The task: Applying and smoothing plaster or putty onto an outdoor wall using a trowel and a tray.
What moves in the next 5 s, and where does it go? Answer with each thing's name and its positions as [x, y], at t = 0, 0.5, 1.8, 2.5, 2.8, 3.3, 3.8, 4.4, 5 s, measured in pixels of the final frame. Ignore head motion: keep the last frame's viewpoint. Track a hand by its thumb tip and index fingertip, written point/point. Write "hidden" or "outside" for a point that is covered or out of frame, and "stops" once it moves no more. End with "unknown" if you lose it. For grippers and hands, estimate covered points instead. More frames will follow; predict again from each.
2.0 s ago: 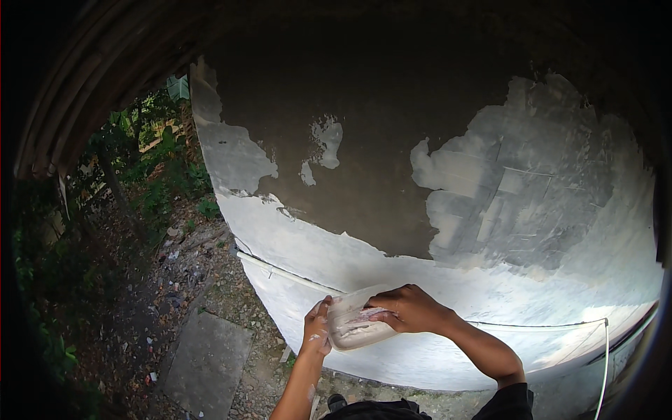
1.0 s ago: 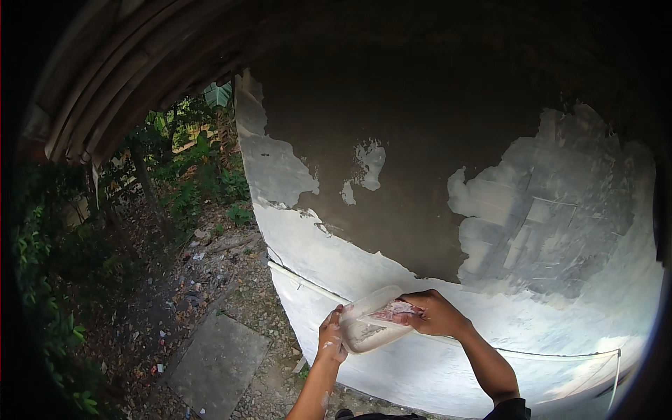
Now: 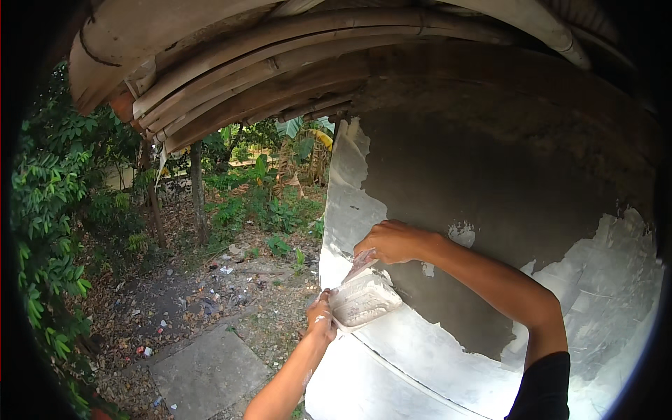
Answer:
white plastic putty tray: [364, 300] [339, 306] [355, 312] [339, 326] [365, 319] [394, 339] [381, 344] [400, 339] [391, 347]
red putty scraper: [359, 265] hidden [396, 199] [379, 192] [373, 189] [496, 233] [394, 179] [507, 202] [426, 170]
left hand: [325, 291]/[331, 291] [302, 297]/[308, 298] [317, 302]/[325, 303] [301, 321]/[307, 319] [325, 311]/[332, 310] [357, 325]/[364, 323] [342, 333]/[348, 329] [362, 329]/[371, 325] [346, 339]/[355, 332]
right hand: [372, 258]/[357, 255] [351, 208]/[354, 206] [403, 225]/[406, 222] [328, 187]/[331, 186] [378, 197]/[380, 195] [506, 261]/[504, 247] [404, 201]/[405, 194] [519, 232]/[517, 219] [431, 198]/[435, 195]

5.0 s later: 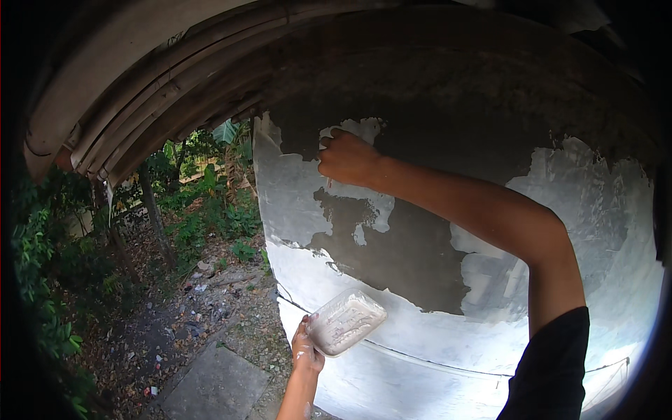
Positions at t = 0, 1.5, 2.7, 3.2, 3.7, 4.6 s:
white plastic putty tray: [346, 322] [408, 369] [402, 377] [396, 381] [399, 379] [361, 330]
red putty scraper: [329, 147] [434, 349] [402, 386] [398, 384] [400, 383] [359, 228]
left hand: [302, 323]/[309, 315] [375, 345]/[382, 345] [374, 355]/[381, 358] [369, 360]/[375, 361] [371, 358]/[378, 359] [320, 323]/[328, 318]
right hand: [340, 172]/[343, 168] [450, 352]/[436, 334] [415, 387]/[409, 379] [414, 384]/[405, 377] [413, 384]/[405, 375] [374, 220]/[366, 218]

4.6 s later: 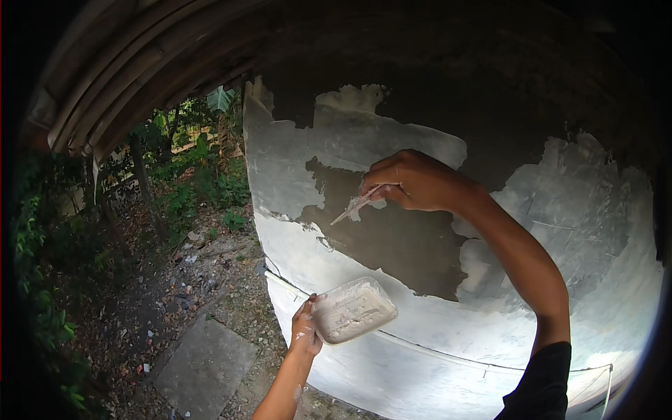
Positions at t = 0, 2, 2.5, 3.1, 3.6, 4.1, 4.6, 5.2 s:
white plastic putty tray: [354, 311] [330, 306] [333, 309] [308, 322] [329, 334] [354, 344] [346, 321] [310, 256]
red putty scraper: [359, 203] [315, 104] [288, 112] [276, 249] [328, 342] [353, 352] [344, 300] [314, 170]
left hand: [311, 301]/[319, 296] [290, 303]/[299, 299] [290, 304]/[298, 302] [268, 316]/[276, 315] [291, 319]/[299, 320] [316, 326]/[323, 324] [301, 305]/[310, 300] [267, 251]/[274, 247]
right hand: [376, 195]/[367, 192] [322, 117]/[321, 113] [300, 124]/[299, 119] [292, 243]/[270, 236] [356, 338]/[327, 337] [366, 353]/[350, 342] [355, 304]/[345, 292] [293, 86]/[295, 85]

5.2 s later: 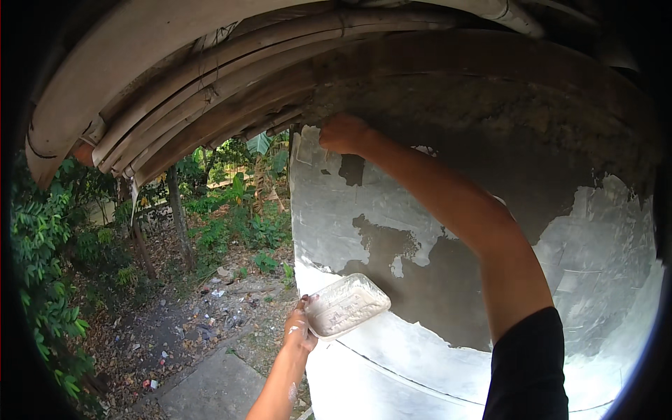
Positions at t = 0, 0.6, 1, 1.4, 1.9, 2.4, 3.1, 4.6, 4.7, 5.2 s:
white plastic putty tray: [346, 307] [351, 320] [341, 331] [346, 334] [349, 335] [349, 342] [350, 338] [350, 354] [351, 352] [383, 351]
red putty scraper: [358, 228] [338, 133] [342, 136] [316, 131] [320, 118] [350, 154] [350, 164] [304, 138] [309, 140] [436, 157]
left hand: [305, 300]/[312, 296] [311, 313]/[317, 309] [304, 327]/[311, 325] [307, 329]/[312, 326] [311, 330]/[317, 328] [310, 337]/[316, 333] [313, 331]/[319, 329] [313, 346]/[321, 344] [313, 346]/[320, 343] [350, 340]/[357, 338]
right hand: [337, 144]/[339, 143] [337, 130]/[336, 129] [346, 141]/[347, 140] [326, 136]/[326, 133] [327, 126]/[327, 123] [346, 158]/[347, 156] [353, 177]/[353, 175] [318, 154]/[317, 151] [321, 156]/[321, 154] [447, 181]/[448, 171]

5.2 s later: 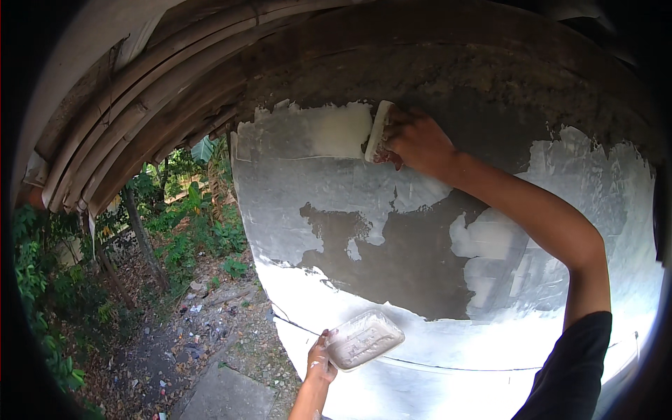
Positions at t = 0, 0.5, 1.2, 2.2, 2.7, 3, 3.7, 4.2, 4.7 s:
white plastic putty tray: [363, 339] [355, 346] [371, 350] [371, 357] [383, 360] [391, 370] [418, 405] [417, 399] [422, 392]
red putty scraper: [380, 132] [295, 125] [441, 134] [489, 162] [450, 149] [503, 206] [440, 392] [426, 402] [437, 391]
left hand: [327, 334]/[333, 331] [316, 344]/[320, 338] [336, 344]/[338, 338] [334, 344]/[340, 341] [343, 347]/[354, 344] [351, 358]/[363, 357] [392, 378]/[398, 385] [389, 379]/[396, 384] [393, 376]/[401, 377]
right hand: [395, 156]/[394, 145] [293, 154]/[294, 147] [448, 149]/[451, 142] [501, 189]/[498, 177] [464, 182]/[460, 170] [506, 240]/[505, 224] [437, 398]/[439, 394] [432, 406]/[434, 401] [435, 395]/[435, 388]

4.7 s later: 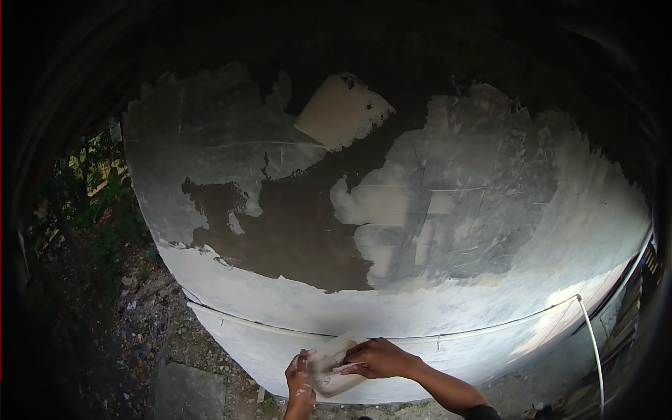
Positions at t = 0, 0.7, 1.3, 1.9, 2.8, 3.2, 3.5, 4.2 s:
white plastic putty tray: [338, 366] [334, 355] [331, 362] [325, 357] [334, 288] [271, 291] [250, 298] [260, 310]
red putty scraper: [349, 366] [436, 99] [443, 107] [345, 125] [483, 141] [333, 146] [324, 138] [258, 86]
left hand: [302, 353]/[312, 352] [293, 355]/[298, 345] [294, 357]/[298, 349] [288, 350]/[294, 344] [274, 278]/[300, 272] [213, 288]/[237, 278] [193, 302]/[209, 288] [205, 312]/[226, 301]
right hand: [346, 371]/[345, 363] [430, 111]/[436, 108] [442, 120]/[440, 118] [358, 139]/[360, 128] [481, 150]/[482, 149] [323, 180]/[335, 152] [328, 158]/[332, 145] [251, 107]/[258, 81]

